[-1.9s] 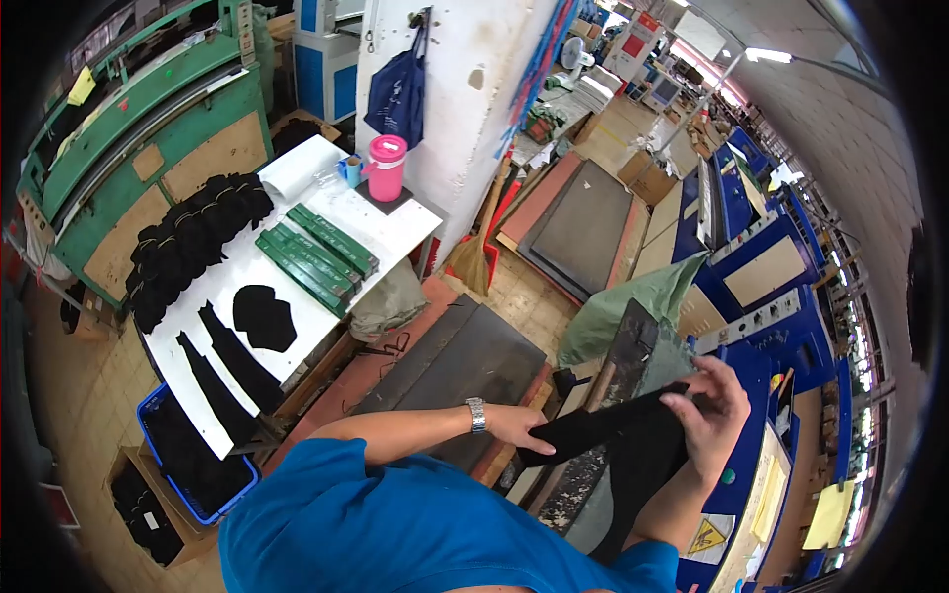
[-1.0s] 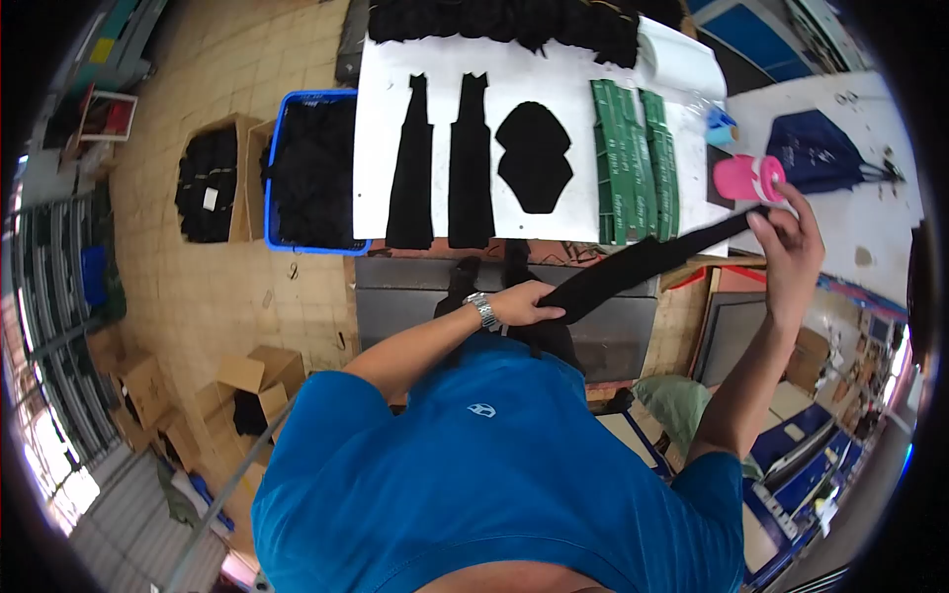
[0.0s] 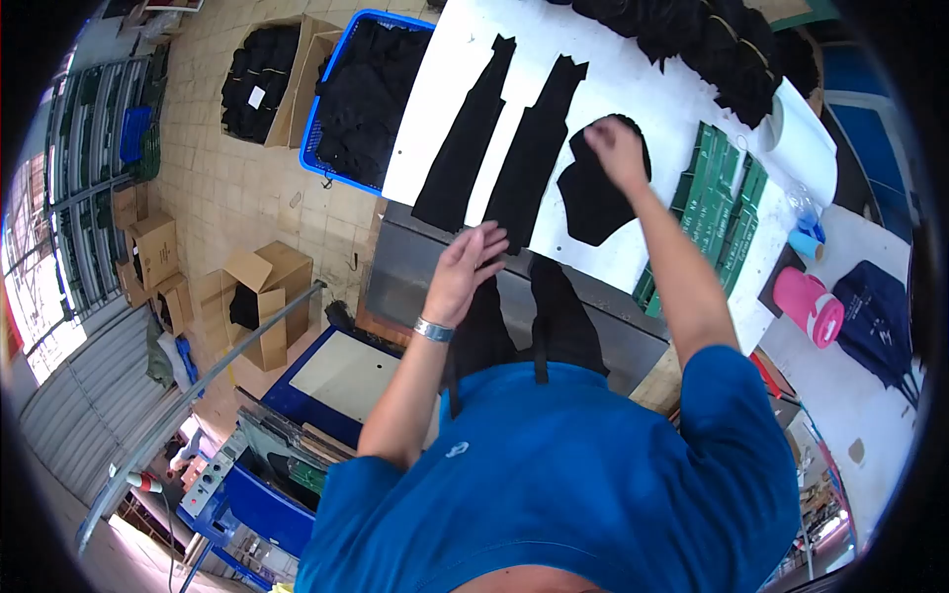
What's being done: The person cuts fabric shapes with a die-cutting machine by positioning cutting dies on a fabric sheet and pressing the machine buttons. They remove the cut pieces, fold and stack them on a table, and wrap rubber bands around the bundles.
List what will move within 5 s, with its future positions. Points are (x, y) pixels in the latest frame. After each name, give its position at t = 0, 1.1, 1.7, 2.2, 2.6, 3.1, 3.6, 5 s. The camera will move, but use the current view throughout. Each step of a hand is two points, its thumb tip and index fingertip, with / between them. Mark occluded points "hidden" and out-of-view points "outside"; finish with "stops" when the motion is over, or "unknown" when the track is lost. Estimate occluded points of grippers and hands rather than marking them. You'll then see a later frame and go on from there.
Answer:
large black fabric sheet: (448, 515) (448, 515) (448, 515) (448, 515) (448, 515) (448, 515) (448, 515) (448, 481)
green ladder-shaped cutting die: hidden hidden (369, 516) (369, 516) (369, 516) (353, 506) (359, 498) (406, 479)
green ladder-shaped cutting die: hidden hidden (360, 509) (360, 509) (360, 509) (360, 509) (360, 509) (402, 493)
left hand: (477, 232)/(484, 225) outside outside (483, 582)/(479, 575) (517, 568)/(514, 561) (524, 561)/(522, 551) (476, 557)/(480, 551) (537, 548)/(545, 544)
right hand: (588, 134)/(597, 125) (504, 431)/(505, 428) (450, 525)/(452, 525) (424, 506)/(412, 502) (420, 504)/(409, 499) (356, 503)/(351, 511) (355, 501)/(355, 514) (401, 506)/(401, 520)

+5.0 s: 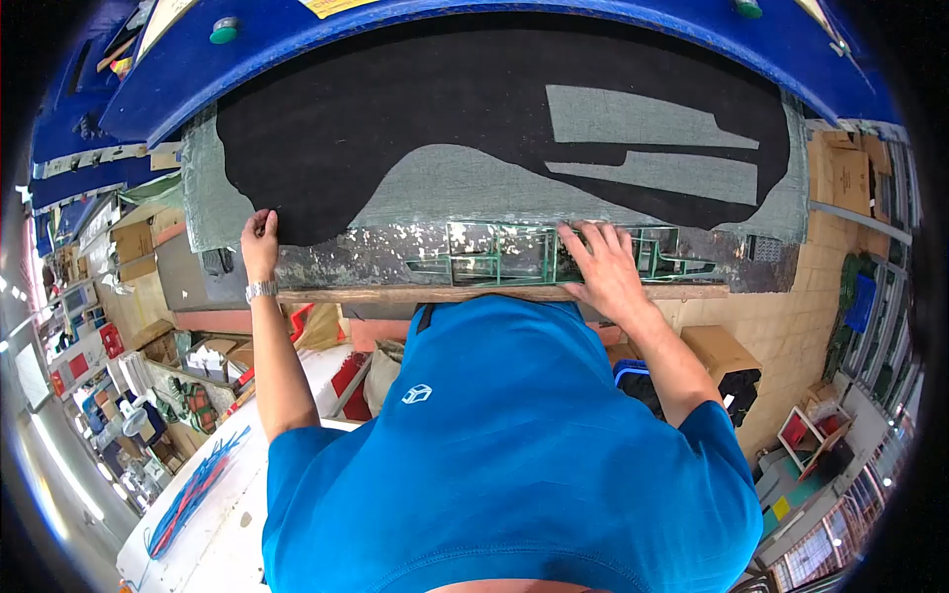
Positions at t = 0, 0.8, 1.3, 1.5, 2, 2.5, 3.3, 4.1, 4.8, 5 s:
large black fabric sheet: (467, 92) (441, 88) (427, 106) (430, 121) (475, 112) (463, 113) (507, 105) (481, 120) (433, 122) (393, 111)
green ladder-shaped cutting die: (571, 254) (580, 253) (580, 253) (580, 253) (580, 253) (580, 253) (580, 253) (541, 255) (426, 176) (358, 166)
left hand: (274, 212)/(269, 210) (283, 221)/(280, 238) (284, 251)/(275, 271) (281, 266)/(270, 284) (279, 278)/(269, 285) (440, 200)/(429, 178) (542, 217)/(545, 197) (427, 237)/(430, 229) (295, 257)/(305, 267) (260, 256)/(262, 264)
right hand: (572, 286)/(566, 227) (536, 133)/(563, 137) (543, 173)/(572, 181) (534, 195)/(563, 199) (732, 140)/(744, 153) (774, 182)/(782, 193) (773, 137)/(781, 146) (613, 286)/(601, 236) (471, 210)/(447, 154) (371, 196)/(350, 149)

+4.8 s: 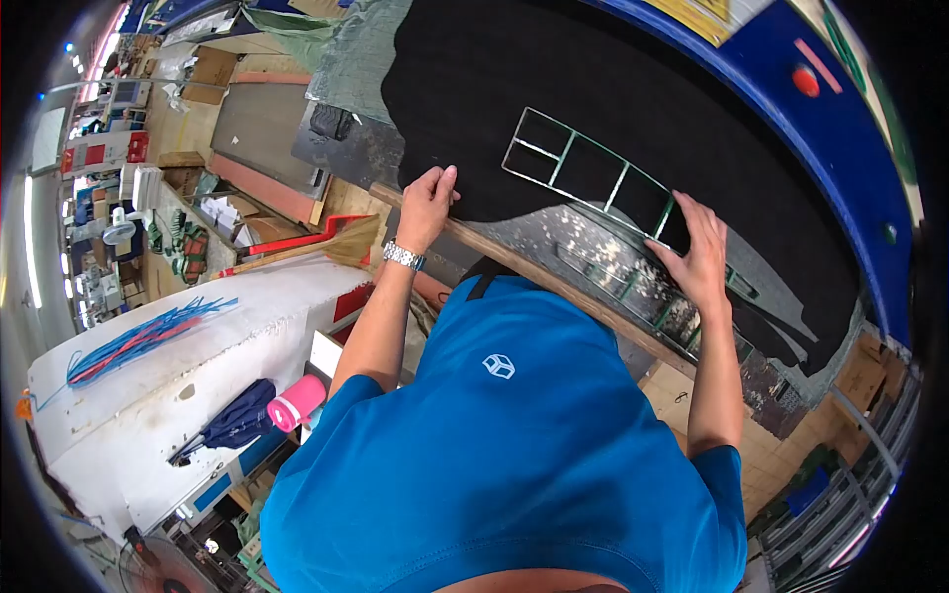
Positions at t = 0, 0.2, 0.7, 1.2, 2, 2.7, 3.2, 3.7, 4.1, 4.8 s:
large black fabric sheet: (652, 148) (628, 115) (625, 134) stops
green ladder-shaped cutting die: (652, 296) (652, 296) (652, 296) (652, 296) (652, 296) (652, 296) (665, 313) (671, 333) (709, 369) (679, 343)
green ladder-shaped cutting die: (615, 185) (561, 133) (505, 105) (522, 111) stops
left hand: (456, 170)/(453, 186) (409, 145)/(401, 153) (398, 117)/(388, 101) (403, 118)/(393, 103) (403, 119)/(392, 110) (392, 110)/(387, 93) (561, 272)/(580, 254) (585, 299)/(599, 282) (615, 361)/(630, 350) (590, 328)/(615, 311)
right hand: (658, 244)/(677, 191) (583, 172)/(597, 120) (576, 147)/(592, 97) (640, 169)/(665, 158) (641, 171)/(666, 157) (676, 281)/(704, 264) (691, 375)/(715, 362) (725, 369)/(739, 373) (747, 377)/(721, 386) (731, 375)/(730, 376)

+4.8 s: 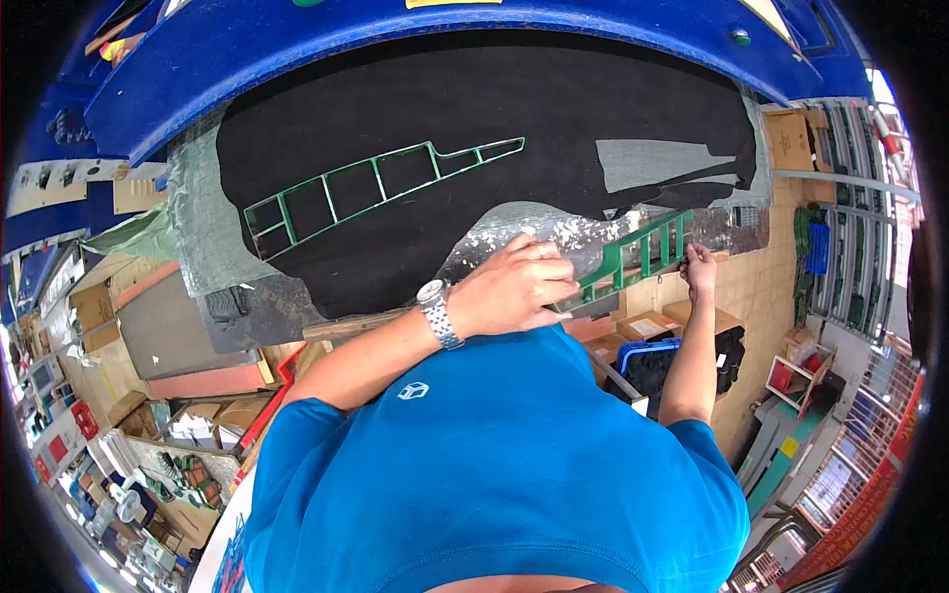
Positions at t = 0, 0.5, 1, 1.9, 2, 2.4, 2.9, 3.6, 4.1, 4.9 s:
green ladder-shaped cutting die: (630, 256) (574, 203) (388, 112) (377, 110) (378, 110) (369, 112) (366, 109) (539, 148) (646, 244) (561, 105)
left hand: (563, 323)/(572, 295) (434, 233)/(431, 207) (253, 164)/(246, 150) (249, 161)/(237, 144) (247, 163)/(233, 144) (248, 166)/(237, 155) (237, 162)/(226, 149) (405, 204)/(411, 163) (653, 431)/(657, 415) (445, 196)/(415, 137)
right hand: (689, 242)/(688, 242) (696, 230)/(699, 228) (535, 101)/(534, 104) (508, 110)/(521, 115) (508, 107)/(520, 114) (497, 101)/(508, 107) (499, 101)/(509, 107) (623, 135)/(613, 139) (674, 181)/(642, 181) (602, 136)/(554, 103)

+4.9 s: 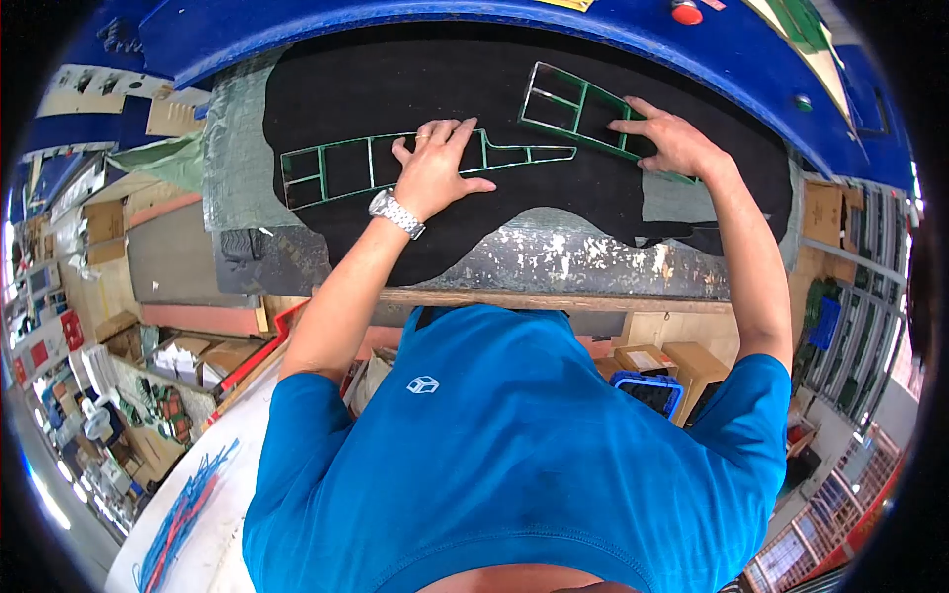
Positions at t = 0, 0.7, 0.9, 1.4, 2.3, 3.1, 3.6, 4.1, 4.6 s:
green ladder-shaped cutting die: (620, 126) (605, 125) (604, 130) (599, 133) (601, 131) (604, 128) (605, 125) (604, 129) (618, 133)
green ladder-shaped cutting die: (415, 159) (425, 158) (433, 155) (435, 155) (428, 155) (425, 151) (426, 143) stops
left hand: (488, 187)/(472, 122) (495, 174)/(483, 123) (501, 172)/(488, 127) (501, 175)/(493, 126) (419, 182)/(437, 129) (420, 182)/(421, 120) (315, 208)/(275, 190) (487, 86)/(480, 66) (507, 84)/(502, 81)
right hand: (652, 166)/(613, 123) (624, 156)/(591, 116) (686, 149)/(704, 117) (703, 169)/(718, 155) (700, 171)/(718, 159) (701, 170)/(721, 159) (700, 169)/(720, 161) stops

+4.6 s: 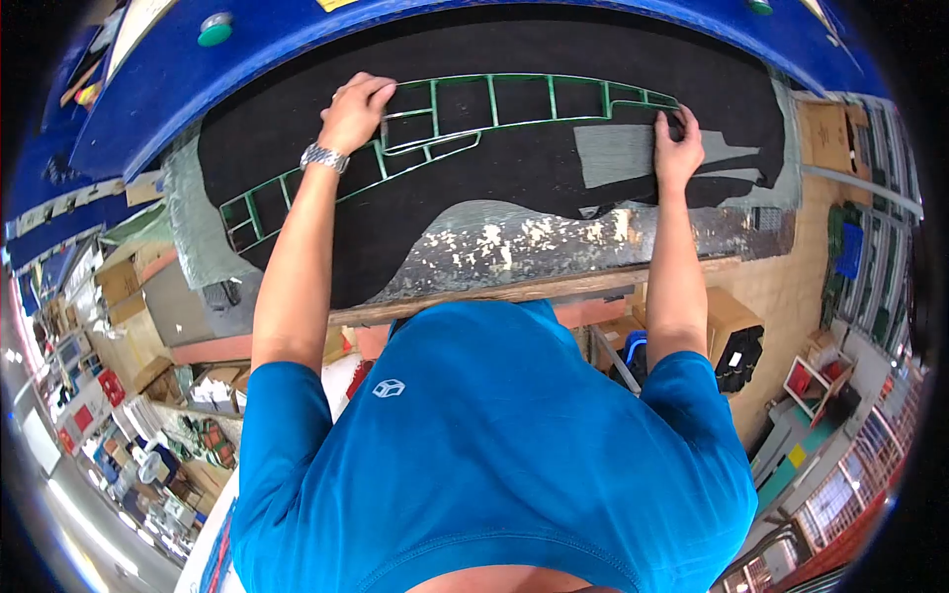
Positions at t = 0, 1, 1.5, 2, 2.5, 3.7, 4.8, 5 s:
green ladder-shaped cutting die: (526, 99) (477, 161) stops
green ladder-shaped cutting die: (344, 175) (344, 175) hidden hidden hidden (400, 298) (469, 299) (469, 299)
sliding press tray with wooden handle: (474, 255) (470, 229) (437, 130) (480, 103) (469, 139) (426, 306) stops
long black cut fabric strip: hidden hidden hidden hidden hidden (320, 277) (275, 372) (293, 337)
left hand: (391, 87)/(392, 83) (425, 304)/(419, 281) (412, 209)/(402, 179) (412, 187)/(404, 158) (428, 231)/(414, 200) (270, 238)/(254, 241) (253, 411)/(250, 404) (298, 393)/(298, 387)
right hand: (660, 114)/(678, 106) (772, 124)/(753, 112) (634, 120)/(638, 119) (566, 174)/(579, 148) (568, 214)/(585, 193) (396, 359)/(348, 318) (334, 265)/(339, 257) (291, 206)/(291, 197)

